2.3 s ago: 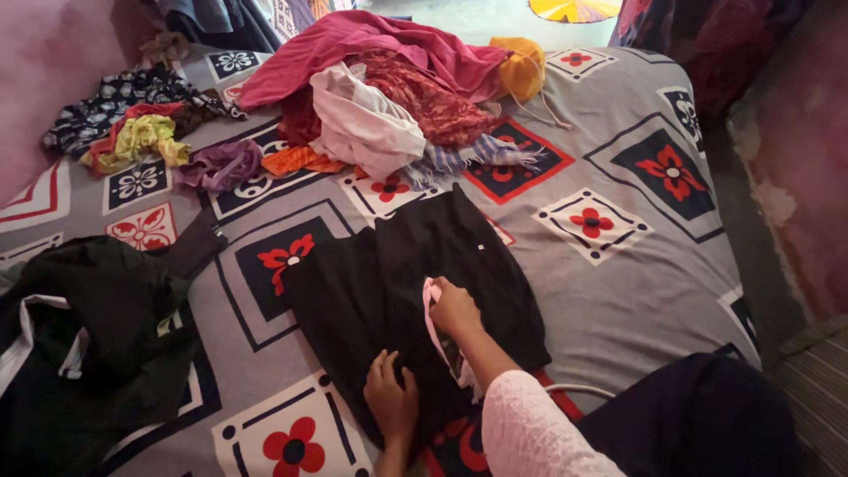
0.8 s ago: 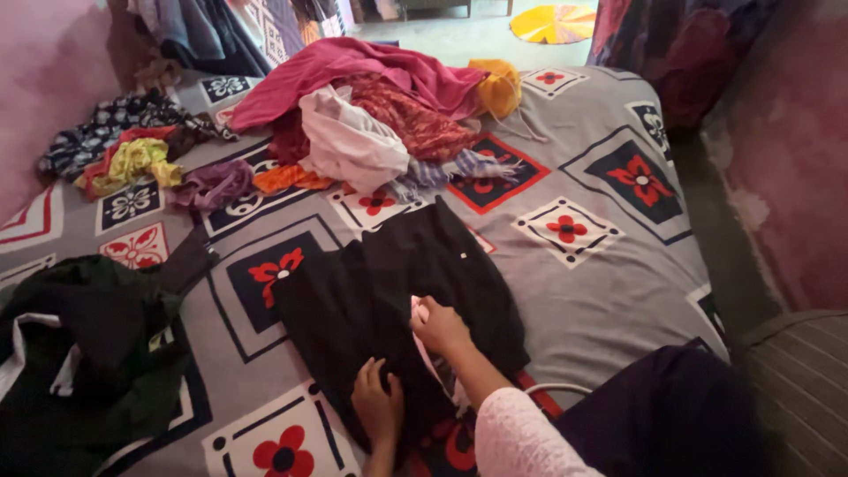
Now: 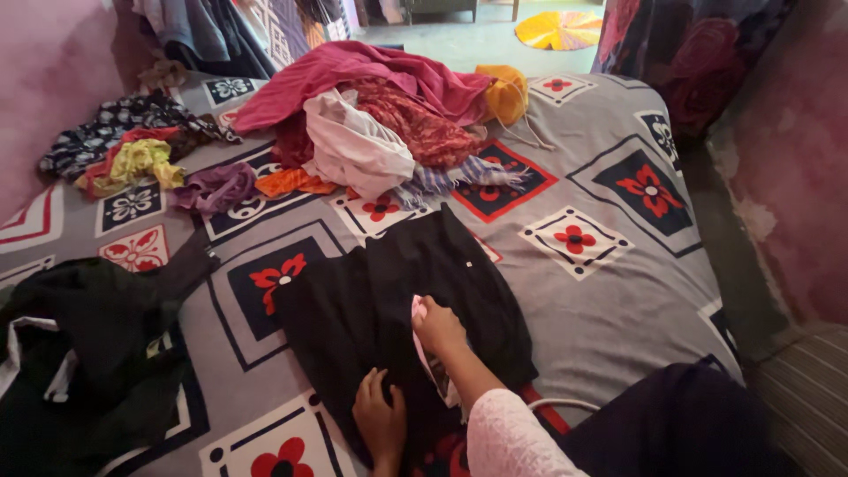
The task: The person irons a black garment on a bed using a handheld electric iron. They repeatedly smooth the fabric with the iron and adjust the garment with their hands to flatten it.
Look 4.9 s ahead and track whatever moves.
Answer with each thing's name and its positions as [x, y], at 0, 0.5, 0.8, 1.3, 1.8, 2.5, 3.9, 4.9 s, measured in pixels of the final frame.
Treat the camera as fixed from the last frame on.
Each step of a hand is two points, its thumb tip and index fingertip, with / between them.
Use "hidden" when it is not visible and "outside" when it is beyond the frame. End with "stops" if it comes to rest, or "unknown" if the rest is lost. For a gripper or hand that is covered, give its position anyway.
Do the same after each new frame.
pink and white electric iron: [435, 348] [435, 350] [432, 345] [435, 356] [432, 343] [435, 348] [432, 340] [475, 322]
right hand: [417, 312]/[423, 301] [418, 316]/[424, 304] [412, 306]/[420, 299] [416, 320]/[423, 308] [411, 307]/[419, 299] [417, 314]/[423, 300] [415, 306]/[420, 294] [449, 295]/[454, 282]

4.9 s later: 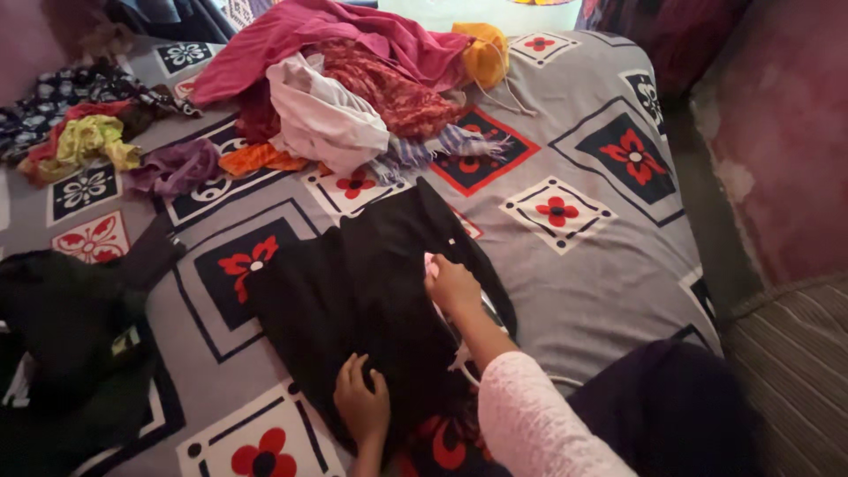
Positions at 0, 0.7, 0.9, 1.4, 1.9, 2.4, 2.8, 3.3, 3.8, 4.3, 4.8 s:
pink and white electric iron: [457, 302] [441, 291] [448, 301] [453, 305] [443, 300] [446, 313] [445, 309] [443, 311] stops
right hand: [429, 275]/[434, 262] [420, 257]/[424, 248] [425, 270]/[428, 259] [425, 276]/[427, 264] [422, 273]/[426, 259] [424, 287]/[429, 272] [422, 281]/[428, 269] [421, 286]/[426, 272] [420, 290]/[426, 275] stops

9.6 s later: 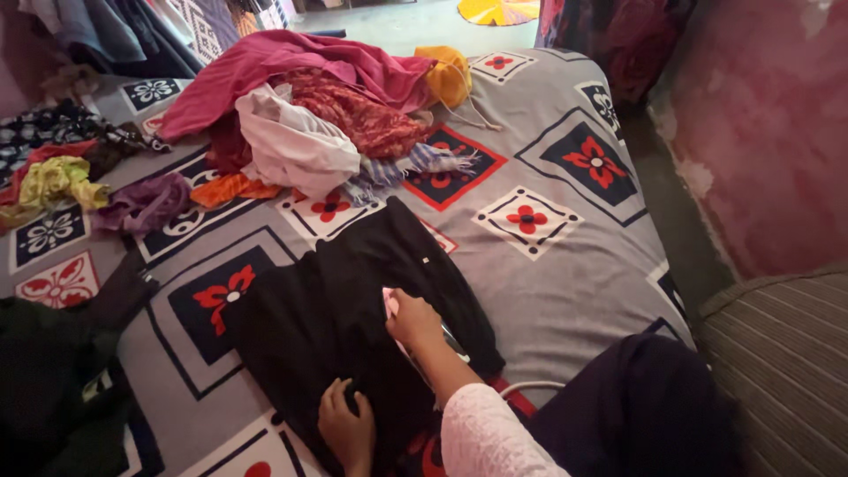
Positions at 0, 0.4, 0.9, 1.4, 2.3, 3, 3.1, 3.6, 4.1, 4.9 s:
pink and white electric iron: [417, 334] [412, 321] [411, 326] [420, 335] [420, 340] [415, 345] [414, 344] [419, 358] [417, 362] [413, 353]
right hand: [391, 314]/[391, 293] [386, 303]/[388, 281] [386, 308]/[387, 293] [396, 322]/[395, 304] [391, 315]/[395, 306] [397, 322]/[392, 306] [394, 320]/[391, 304] [396, 331]/[395, 314] [396, 328]/[395, 316] [388, 319]/[389, 303]

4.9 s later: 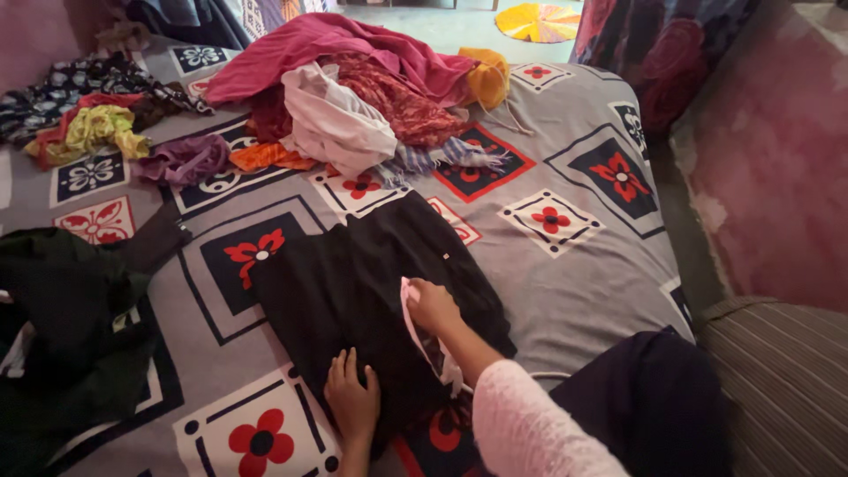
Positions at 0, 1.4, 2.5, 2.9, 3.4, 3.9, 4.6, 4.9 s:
pink and white electric iron: [429, 330] [382, 345] [384, 351] [387, 349] [377, 347] stops
right hand: [410, 295]/[411, 280] [357, 314]/[358, 307] [362, 325]/[361, 310] [365, 326]/[365, 312] [354, 320]/[355, 308] [361, 328]/[358, 312] [354, 321]/[354, 308] [351, 328]/[353, 314]

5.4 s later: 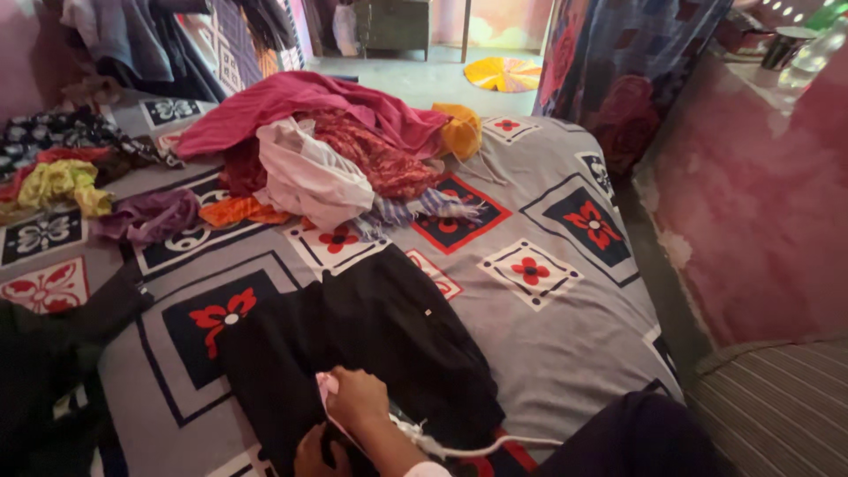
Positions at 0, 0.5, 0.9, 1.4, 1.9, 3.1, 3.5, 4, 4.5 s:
pink and white electric iron: [355, 411] [349, 414] [352, 417] [340, 412] [348, 426] [347, 423] [344, 415] [352, 431] [350, 429]
left hand: [335, 434]/[324, 417] [336, 447]/[324, 431] [337, 450]/[329, 433] [332, 452]/[320, 436] [330, 453]/[307, 436] [331, 446]/[310, 432] [334, 447]/[320, 431] [333, 454]/[324, 434] [335, 455]/[321, 435]
right hand: [326, 386]/[331, 382] [324, 388]/[325, 378] [326, 392]/[333, 386] [315, 382]/[320, 374] [321, 403]/[325, 386] [320, 399]/[327, 397] [313, 384]/[326, 389] [321, 402]/[333, 404] [321, 400]/[333, 404]

